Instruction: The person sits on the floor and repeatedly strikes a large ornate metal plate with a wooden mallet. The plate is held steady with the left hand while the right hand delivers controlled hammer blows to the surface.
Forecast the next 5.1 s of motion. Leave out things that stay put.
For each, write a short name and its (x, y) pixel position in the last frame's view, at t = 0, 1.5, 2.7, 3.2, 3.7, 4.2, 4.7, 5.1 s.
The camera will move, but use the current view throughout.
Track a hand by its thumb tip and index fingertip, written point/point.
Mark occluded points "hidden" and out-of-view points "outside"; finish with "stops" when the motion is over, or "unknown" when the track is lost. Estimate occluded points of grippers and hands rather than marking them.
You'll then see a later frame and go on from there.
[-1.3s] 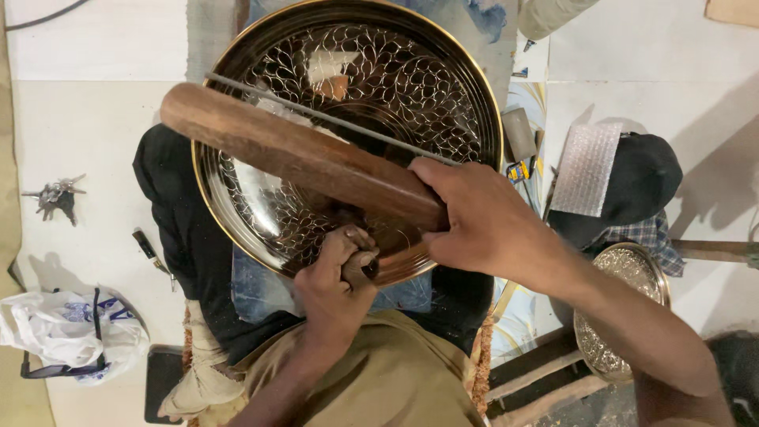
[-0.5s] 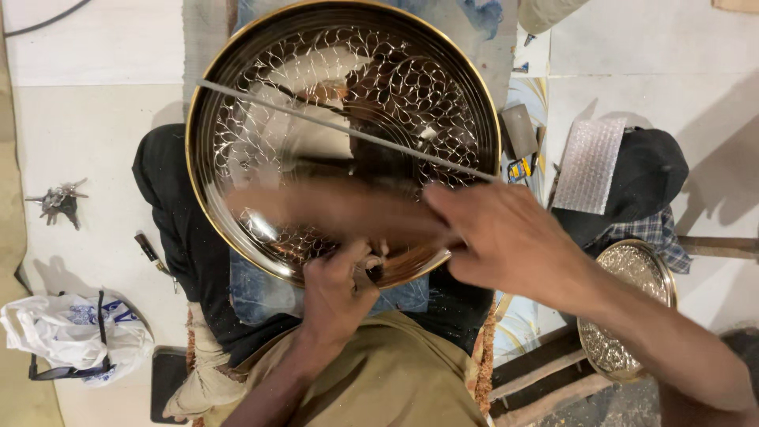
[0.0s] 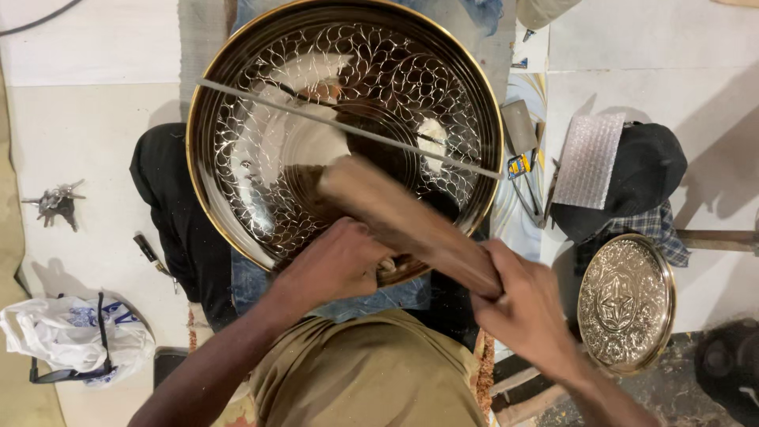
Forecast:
long wooden mallet: (412, 228) (507, 267) (505, 233) (385, 191) (358, 228) (434, 241) (449, 272) (425, 248)
small metal chisel: hidden hidden (333, 235) (353, 244) hidden hidden hidden hidden
left hand: (371, 270)/(401, 250) (418, 275)/(437, 266) (351, 252)/(346, 229) (352, 268)/(355, 236) (352, 268)/(364, 251) (362, 268)/(400, 246) (391, 276)/(404, 268) (368, 277)/(407, 248)
right hand: (475, 297)/(479, 261) (475, 315)/(492, 297) (441, 306)/(458, 285) (440, 279)/(448, 215) (472, 247)/(410, 193) (488, 314)/(483, 252) (481, 332)/(501, 292) (476, 314)/(486, 259)

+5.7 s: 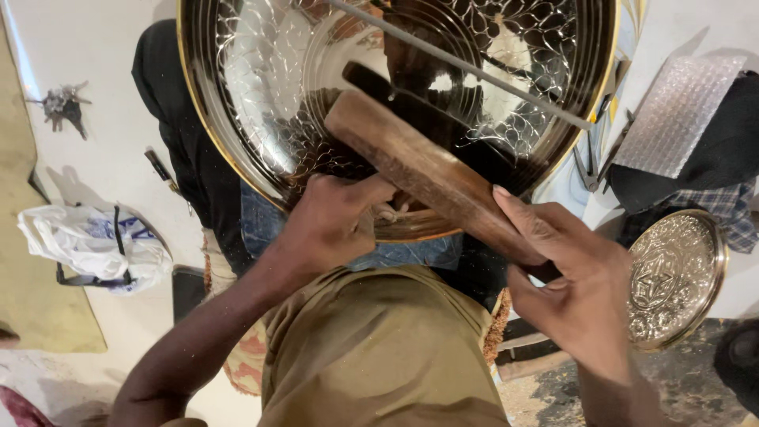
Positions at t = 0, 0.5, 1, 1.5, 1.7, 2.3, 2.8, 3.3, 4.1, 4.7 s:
long wooden mallet: (439, 181) (513, 224) (410, 142) (336, 130) (318, 97) (340, 163) (339, 139) (350, 175) (400, 152) (482, 183)
small metal chisel: hidden hidden (390, 191) (360, 194) (360, 195) (365, 193) (369, 191) hidden hidden hidden
left hand: (372, 233)/(403, 194) (387, 223)/(423, 212) (365, 221)/(387, 190) (359, 204)/(360, 191) (360, 204)/(358, 193) (359, 217)/(368, 199) (359, 200)/(366, 185) (362, 197)/(364, 186) (375, 224)/(397, 189) (369, 206)/(423, 189)
right hand: (514, 266)/(507, 195) (494, 291)/(527, 244) (510, 236)/(487, 168) (477, 207)/(427, 134) (481, 203)/(444, 125) (479, 220)/(414, 139) (487, 213)/(428, 136) (484, 195)/(399, 138) (519, 230)/(491, 160) (493, 277)/(524, 222)

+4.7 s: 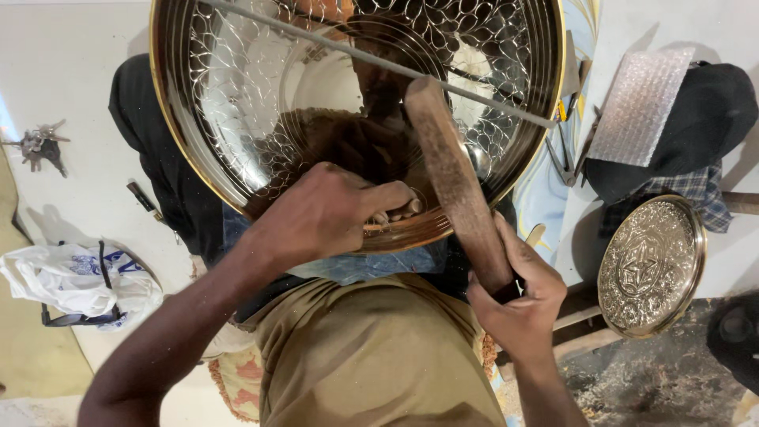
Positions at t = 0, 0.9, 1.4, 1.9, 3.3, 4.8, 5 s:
long wooden mallet: (460, 187) (611, 213) (517, 207) (550, 157) (507, 123) (524, 189) (524, 186)
small metal chisel: hidden (336, 152) (398, 167) hidden hidden hidden hidden
left hand: (353, 220)/(404, 199) (333, 164)/(350, 134) (373, 183)/(417, 142) (387, 173)/(424, 162) (369, 192)/(404, 172) (368, 164)/(424, 176) (370, 171)/(426, 169)
right hand: (480, 278)/(504, 222) (485, 300)/(529, 221) (444, 291)/(459, 267) (469, 259)/(493, 247) (471, 237)/(493, 208) (463, 259)/(488, 244) (471, 256)/(491, 238)

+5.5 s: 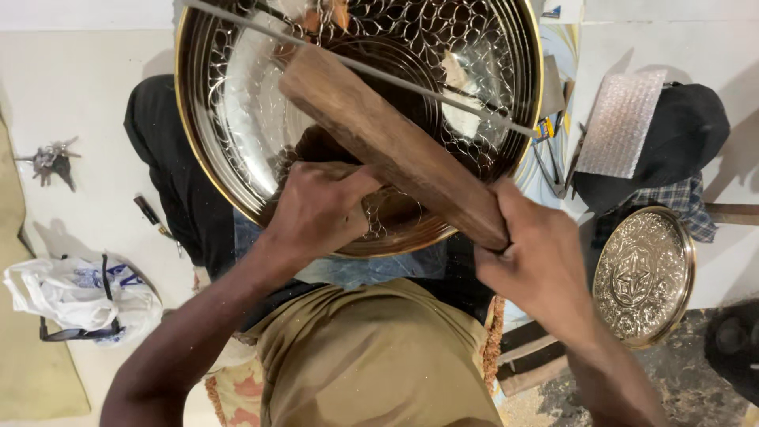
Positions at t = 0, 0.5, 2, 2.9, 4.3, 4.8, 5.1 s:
long wooden mallet: (394, 145) (447, 109) (604, 172) (620, 49) (593, 26) (589, 57) (566, 88)
small metal chisel: hidden (387, 177) (269, 182) (223, 167) (194, 165) (244, 182) (309, 171)
left hand: (353, 193)/(383, 174) (347, 206)/(379, 169) (285, 174)/(268, 157) (235, 170)/(255, 175) (203, 166)/(218, 155) (259, 200)/(252, 162) (325, 173)/(320, 155)
right hand: (477, 248)/(489, 204) (471, 238)/(489, 208) (471, 242)/(492, 232) (514, 142)/(526, 134) (508, 121)/(526, 99) (492, 152)/(510, 136) (480, 178)/(497, 170)

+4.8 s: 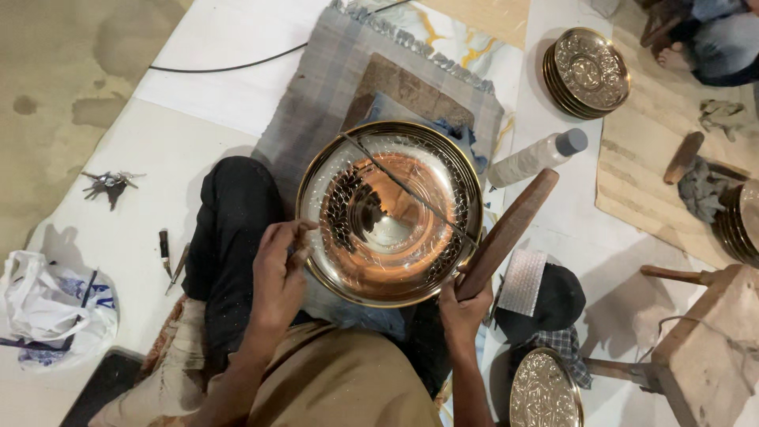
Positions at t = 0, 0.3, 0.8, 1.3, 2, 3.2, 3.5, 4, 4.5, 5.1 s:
long wooden mallet: (506, 235) (494, 248) (449, 256) (376, 230) (383, 263) (408, 341) (445, 316) (361, 257) (435, 282) (454, 315)
small metal chisel: (296, 241) (341, 247) (358, 268) (358, 274) hidden hidden hidden hidden (377, 272) hidden
left hand: (298, 257)/(310, 230) (351, 251)/(353, 239) (350, 281)/(363, 257) (353, 296)/(359, 262) (355, 299)/(374, 270) (372, 303)/(388, 302) (366, 298)/(396, 295) (352, 293)/(358, 274) (360, 293)/(383, 269) (383, 299)/(401, 291)
right hand: (449, 277)/(461, 269) (439, 293)/(450, 290) (428, 322)/(444, 306) (435, 291)/(424, 258) (445, 322)/(445, 294) (404, 385)/(421, 369) (419, 354)/(435, 339) (442, 299)/(431, 264) (400, 344)/(415, 327) (409, 359)/(425, 348)

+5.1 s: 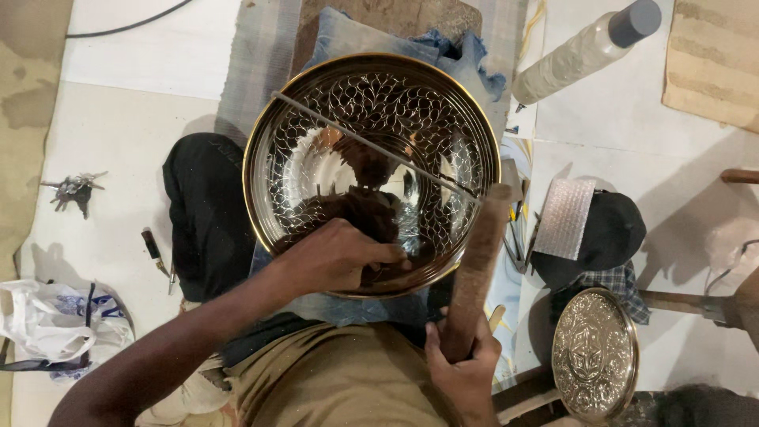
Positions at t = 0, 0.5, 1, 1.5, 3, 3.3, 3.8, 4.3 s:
long wooden mallet: (477, 273) (446, 283) (444, 278) (445, 276) (351, 195) (347, 222) (346, 197) (339, 238)
left hand: (386, 274)/(406, 261) (379, 241)/(412, 231) (370, 251)/(421, 243) (372, 249)/(426, 259) (347, 259)/(359, 238) (352, 263)/(354, 237) (344, 262)/(347, 239) (342, 272)/(333, 232)
right hand: (429, 327)/(446, 313) (416, 332)/(434, 321) (413, 325)/(433, 320) (422, 320)/(440, 315) (436, 268)/(435, 224) (440, 270)/(429, 229) (433, 264)/(417, 223) (435, 259)/(397, 199)

